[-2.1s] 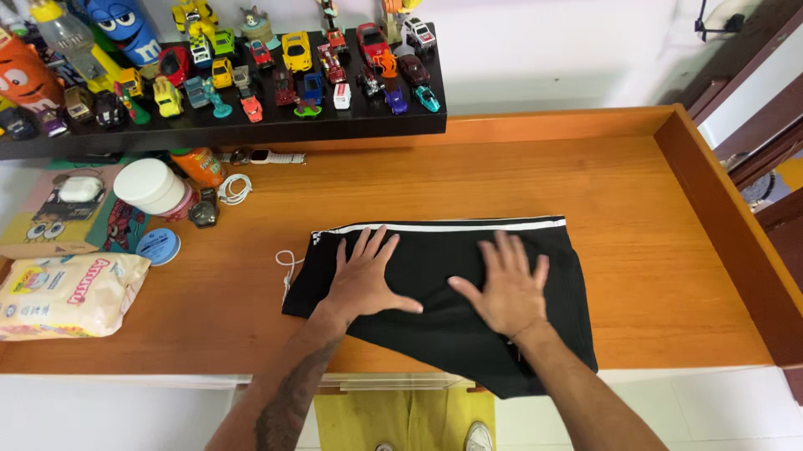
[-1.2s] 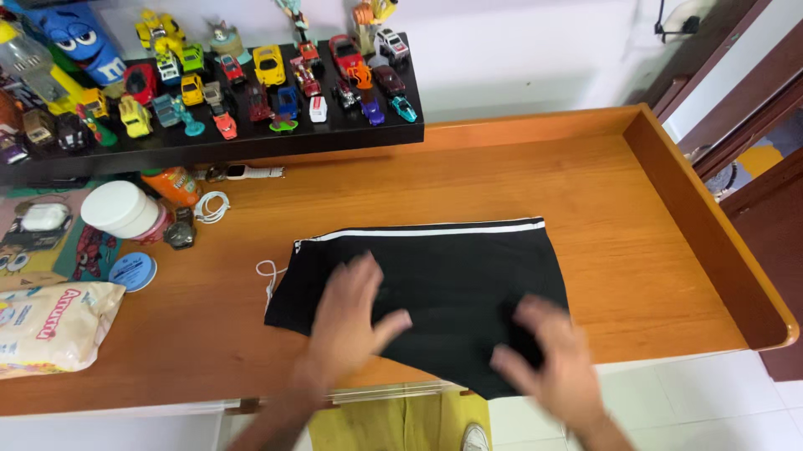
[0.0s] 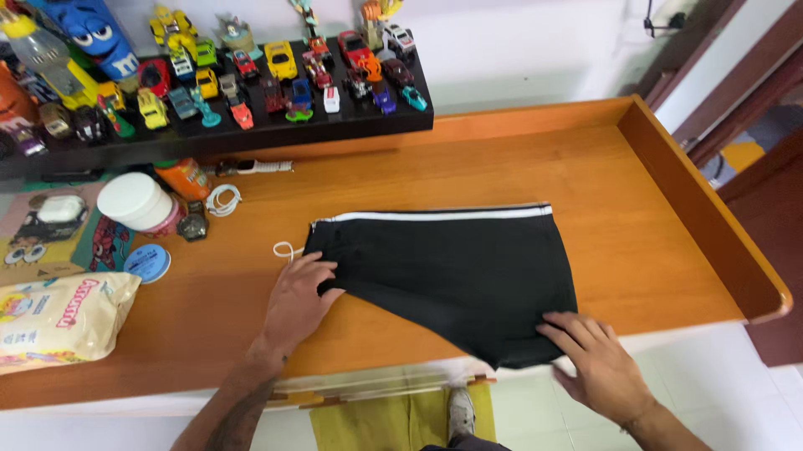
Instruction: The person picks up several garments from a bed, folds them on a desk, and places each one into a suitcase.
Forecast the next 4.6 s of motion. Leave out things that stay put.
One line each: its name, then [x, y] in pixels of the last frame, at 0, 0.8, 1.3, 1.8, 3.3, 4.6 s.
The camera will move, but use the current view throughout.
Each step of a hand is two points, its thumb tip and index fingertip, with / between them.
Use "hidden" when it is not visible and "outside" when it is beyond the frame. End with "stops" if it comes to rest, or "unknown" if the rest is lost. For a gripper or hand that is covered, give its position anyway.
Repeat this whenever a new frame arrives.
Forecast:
black shorts with white stripes: [445, 276] [449, 241] [483, 196] [483, 196] [424, 230] [493, 228]
left hand: [341, 290]/[332, 275] [326, 246]/[317, 239] [370, 206]/[353, 208] [472, 215]/[457, 201] [344, 242]/[336, 231] [412, 255]/[435, 243]
right hand: [553, 368]/[544, 330] [549, 211]/[546, 216] [575, 196]/[577, 195] [524, 197]/[515, 183] [387, 245]/[388, 228] [412, 281]/[445, 232]

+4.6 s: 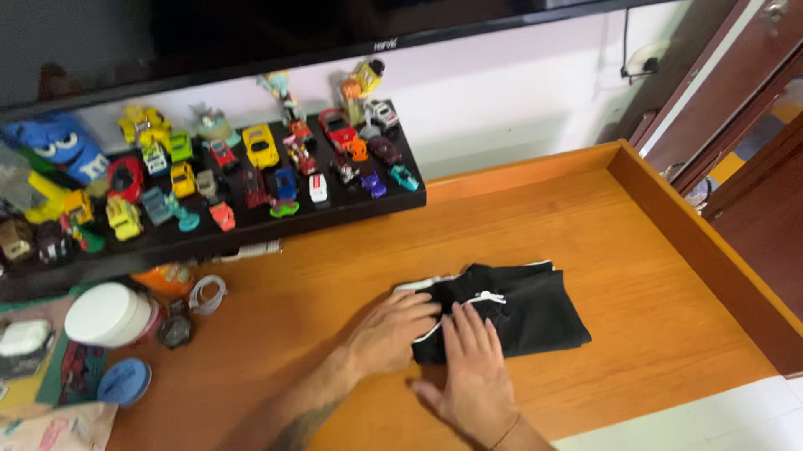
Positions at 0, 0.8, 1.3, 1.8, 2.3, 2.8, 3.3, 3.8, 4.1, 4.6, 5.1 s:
black shorts with white stripes: [502, 313] [481, 319] [483, 291] [475, 305] [482, 311] [554, 363] outside outside outside outside outside
left hand: [415, 340]/[438, 324] [456, 288]/[435, 264] [496, 337]/[486, 281] [486, 347]/[452, 266] [478, 303]/[454, 318] [547, 381]/[567, 355] outside outside outside outside outside
right hand: [419, 376]/[449, 318] [498, 298]/[513, 296] [466, 306]/[487, 277] [476, 302]/[494, 273] [502, 315]/[520, 313] [598, 434]/[615, 415] outside outside outside outside outside

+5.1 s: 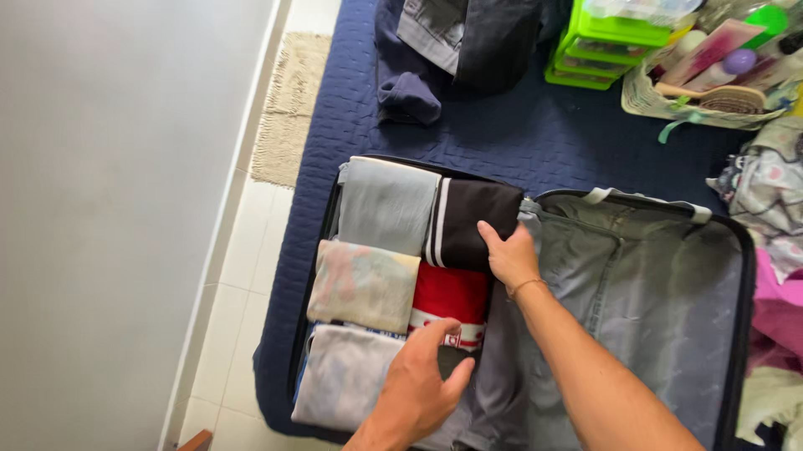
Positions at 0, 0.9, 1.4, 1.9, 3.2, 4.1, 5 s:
peace-sign patterned shorts with red trim: [768, 190] [768, 190] [768, 190] [768, 190] [768, 190] [756, 222] outside
bright pink garment: [778, 307] [778, 307] [778, 307] [778, 307] [778, 307] [701, 410] outside
pale pink printed garment: [772, 353] [772, 353] [772, 353] [772, 353] [772, 353] [772, 353] outside
left hand: [464, 362]/[449, 323] [447, 244]/[450, 202] [438, 397]/[434, 354] outside outside [769, 450]/[729, 414] outside
right hand: [482, 225]/[495, 220] [451, 253]/[498, 237] [502, 411]/[520, 381] outside outside [793, 299]/[794, 290] outside

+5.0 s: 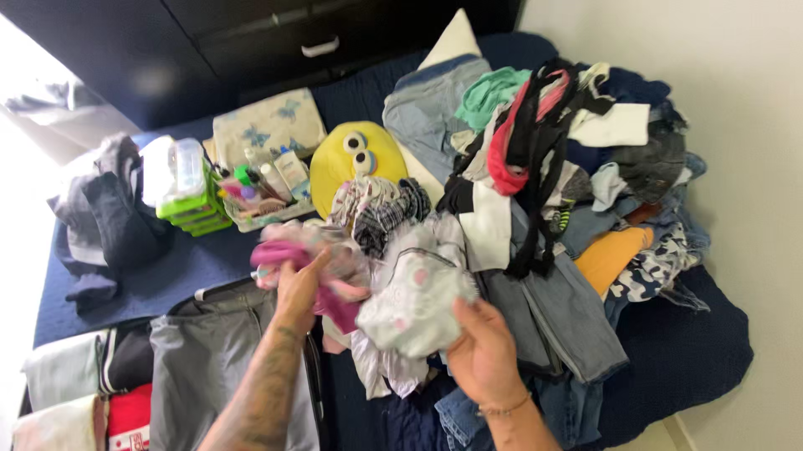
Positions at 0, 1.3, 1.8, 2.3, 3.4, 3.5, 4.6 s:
peace-sign patterned shorts with red trim: [414, 298] outside outside outside outside outside outside
bright pink garment: [307, 282] [347, 289] stops
pale pink printed garment: [320, 248] [319, 273] stops
left hand: [323, 256]/[311, 253] outside outside outside outside outside outside
right hand: [462, 305]/[440, 291] outside outside outside outside outside outside

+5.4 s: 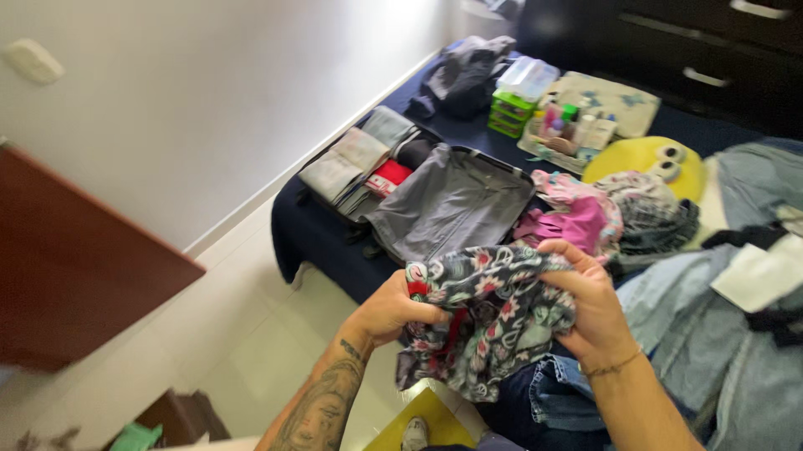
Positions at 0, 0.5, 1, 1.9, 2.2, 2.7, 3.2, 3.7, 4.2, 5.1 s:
peace-sign patterned shorts with red trim: [483, 316] [506, 348] [428, 383] outside outside outside outside outside hidden outside
left hand: [447, 323]/[463, 296] [487, 352]/[481, 313] [377, 410]/[369, 384] outside outside outside outside outside unknown
right hand: [544, 276]/[542, 252] [519, 297]/[513, 276] [504, 278]/[509, 272] outside outside [333, 423]/outside outside outside outside outside

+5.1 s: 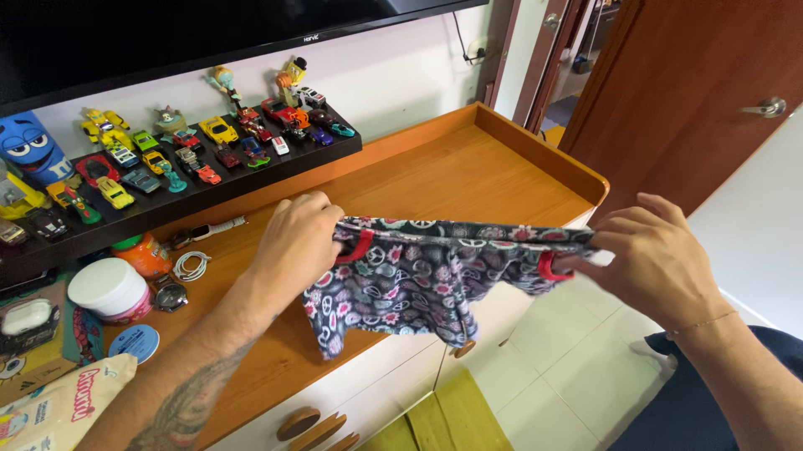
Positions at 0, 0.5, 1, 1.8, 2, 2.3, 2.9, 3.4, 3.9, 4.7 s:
peace-sign patterned shorts with red trim: [439, 276] [418, 278] [431, 229] [433, 223] [438, 236] [426, 244] [414, 227] [414, 227] [414, 227] [419, 238]
left hand: [342, 245]/[340, 218] [334, 255]/[323, 246] [324, 217]/[310, 200] [421, 247]/[403, 223] [408, 255]/[396, 256] [418, 225]/[402, 219] [408, 220]/[376, 201] [394, 217]/[362, 197] [392, 239]/[359, 218] [394, 332]/[392, 318]
right hand: [564, 270]/[591, 253] [541, 264]/[556, 253] [477, 151]/[485, 133] [448, 239]/[445, 211] [470, 196]/[474, 197] [416, 209]/[412, 202] [434, 189]/[441, 163] [378, 199]/[381, 172] [427, 236]/[418, 203] [426, 345]/[425, 300]

